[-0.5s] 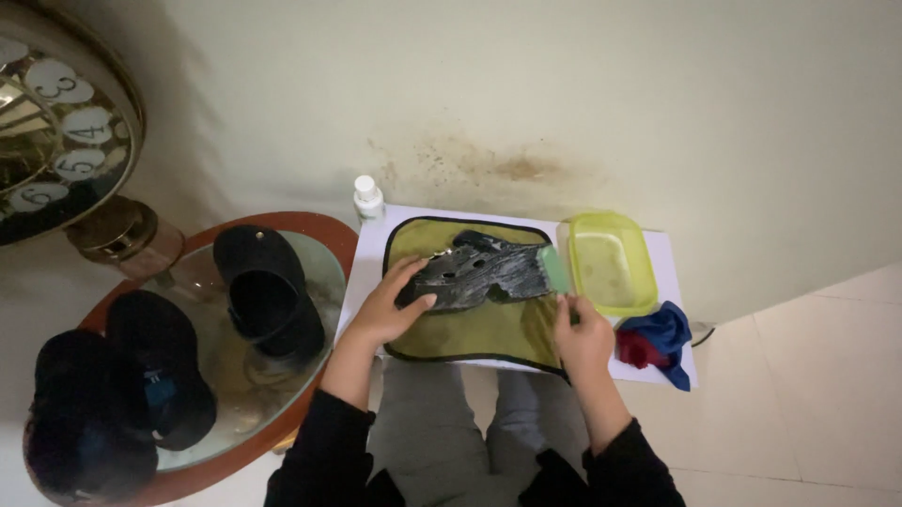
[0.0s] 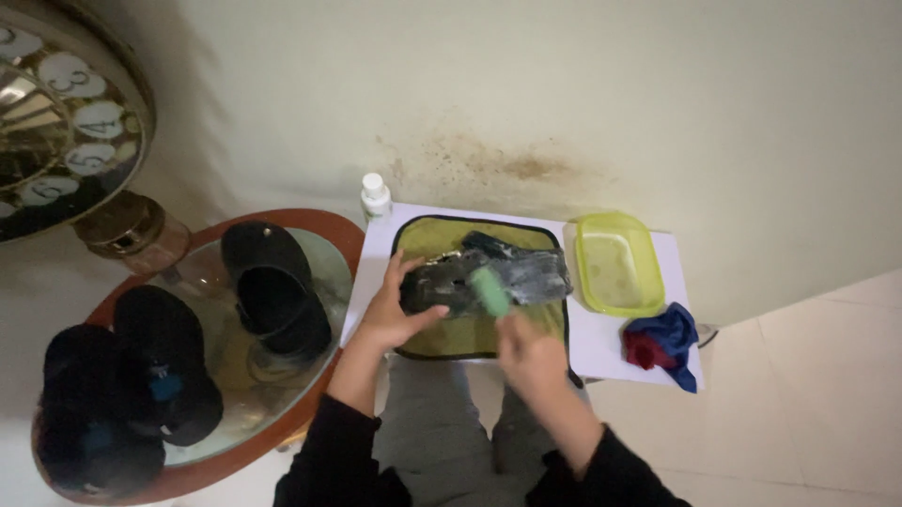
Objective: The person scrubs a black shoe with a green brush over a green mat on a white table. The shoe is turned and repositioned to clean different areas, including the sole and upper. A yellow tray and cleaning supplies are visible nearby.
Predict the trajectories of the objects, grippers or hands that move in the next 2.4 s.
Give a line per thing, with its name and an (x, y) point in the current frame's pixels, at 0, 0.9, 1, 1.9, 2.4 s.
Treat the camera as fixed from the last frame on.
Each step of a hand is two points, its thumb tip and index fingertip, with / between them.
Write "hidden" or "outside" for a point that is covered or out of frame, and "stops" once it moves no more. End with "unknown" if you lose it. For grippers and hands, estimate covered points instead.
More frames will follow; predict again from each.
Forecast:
green scrub brush: (490, 292) (459, 266) (429, 274) (576, 268) (579, 283)
left hand: (447, 311)/(401, 251) (449, 332)/(384, 254) (447, 333)/(385, 255) (444, 313)/(436, 271) (433, 322)/(429, 277)
right hand: (501, 331)/(504, 332) (480, 281)/(487, 287) (446, 302)/(455, 310) (583, 296)/(586, 305) (579, 310)/(580, 315)

